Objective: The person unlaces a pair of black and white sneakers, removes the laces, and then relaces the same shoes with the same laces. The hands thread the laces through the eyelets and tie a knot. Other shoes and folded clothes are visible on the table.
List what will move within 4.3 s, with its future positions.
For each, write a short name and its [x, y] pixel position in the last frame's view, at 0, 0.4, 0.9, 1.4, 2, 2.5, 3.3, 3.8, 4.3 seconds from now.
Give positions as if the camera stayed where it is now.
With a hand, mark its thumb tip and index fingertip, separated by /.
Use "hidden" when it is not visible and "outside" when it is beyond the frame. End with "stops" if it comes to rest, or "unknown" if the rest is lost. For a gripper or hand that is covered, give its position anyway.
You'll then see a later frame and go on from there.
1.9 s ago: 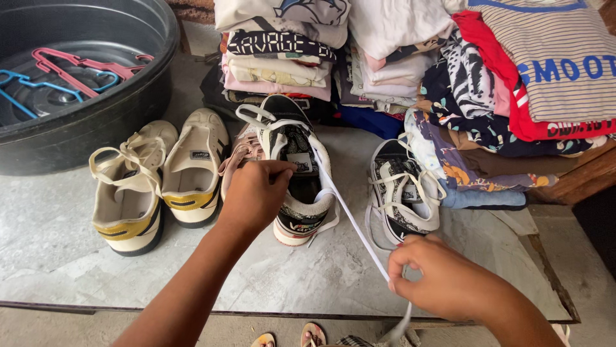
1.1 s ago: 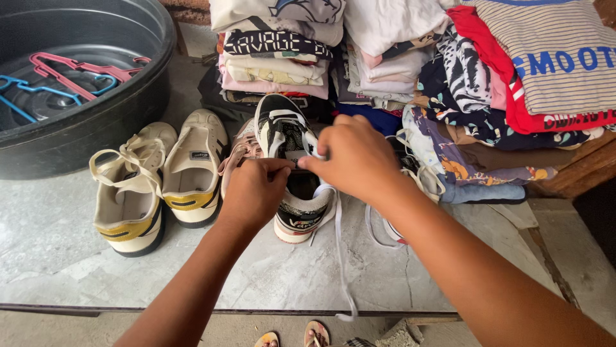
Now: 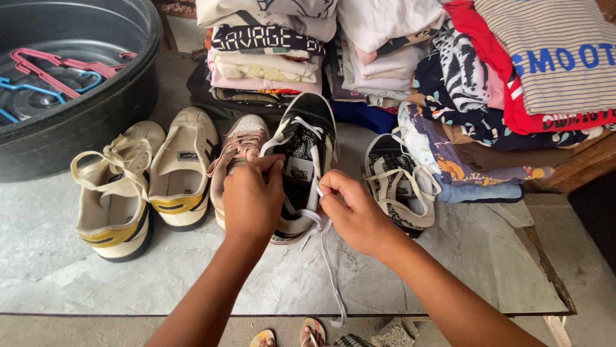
black and white sneaker: [301, 169] [281, 188] [280, 181] [280, 181] [285, 176] [270, 189] [275, 188] [288, 188] [288, 187]
white shoelace: [321, 227] [304, 211] [328, 129] [341, 117] [338, 145] [296, 186] [303, 187] [313, 191] [310, 188]
left hand: [277, 164]/[278, 161] [272, 137]/[278, 132] [227, 65]/[248, 70] [233, 41]/[256, 34] [260, 152]/[259, 146] [250, 176]/[245, 164] [264, 181]/[259, 155] [279, 157]/[280, 151] [289, 157]/[283, 146]
right hand: [324, 199]/[329, 203] [295, 183]/[303, 161] [412, 151]/[398, 172] [480, 189]/[470, 207] [565, 13]/[565, 31] [296, 133]/[295, 139] [292, 146]/[289, 146] [294, 147]/[288, 140] [294, 136]/[296, 134]

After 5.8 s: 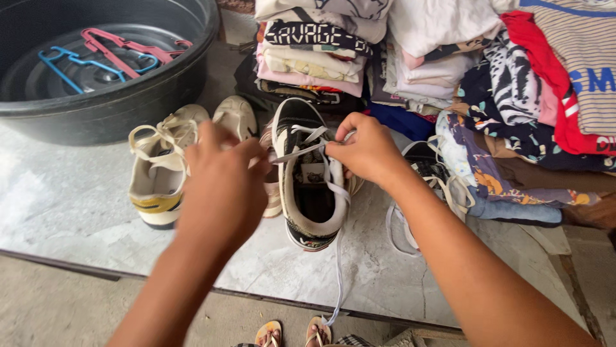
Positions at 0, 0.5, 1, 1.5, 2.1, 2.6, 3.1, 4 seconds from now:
black and white sneaker: [308, 175] [313, 179] [326, 174] [321, 170] [319, 170] [326, 165] [339, 175] [334, 167]
white shoelace: [329, 178] [334, 182] [351, 165] [380, 163] [340, 156] [353, 174] [365, 194] [385, 189]
left hand: [260, 169]/[261, 165] [279, 182]/[274, 162] [308, 143]/[308, 121] [306, 154]/[308, 131] [307, 158]/[304, 135] [306, 156]/[304, 134] [310, 160]/[312, 140] [309, 158]/[315, 138]
right hand: [327, 147]/[339, 141] [324, 153]/[323, 147] [372, 127]/[364, 131] [503, 183]/[492, 178] [337, 153]/[339, 135] [359, 129]/[358, 131] [361, 156]/[362, 158] [400, 189]/[396, 186]

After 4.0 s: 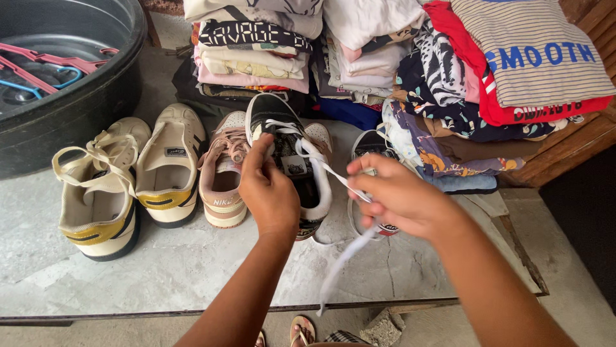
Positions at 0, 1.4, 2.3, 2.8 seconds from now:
white shoelace: [342, 180] [349, 205] [345, 225] [367, 238]

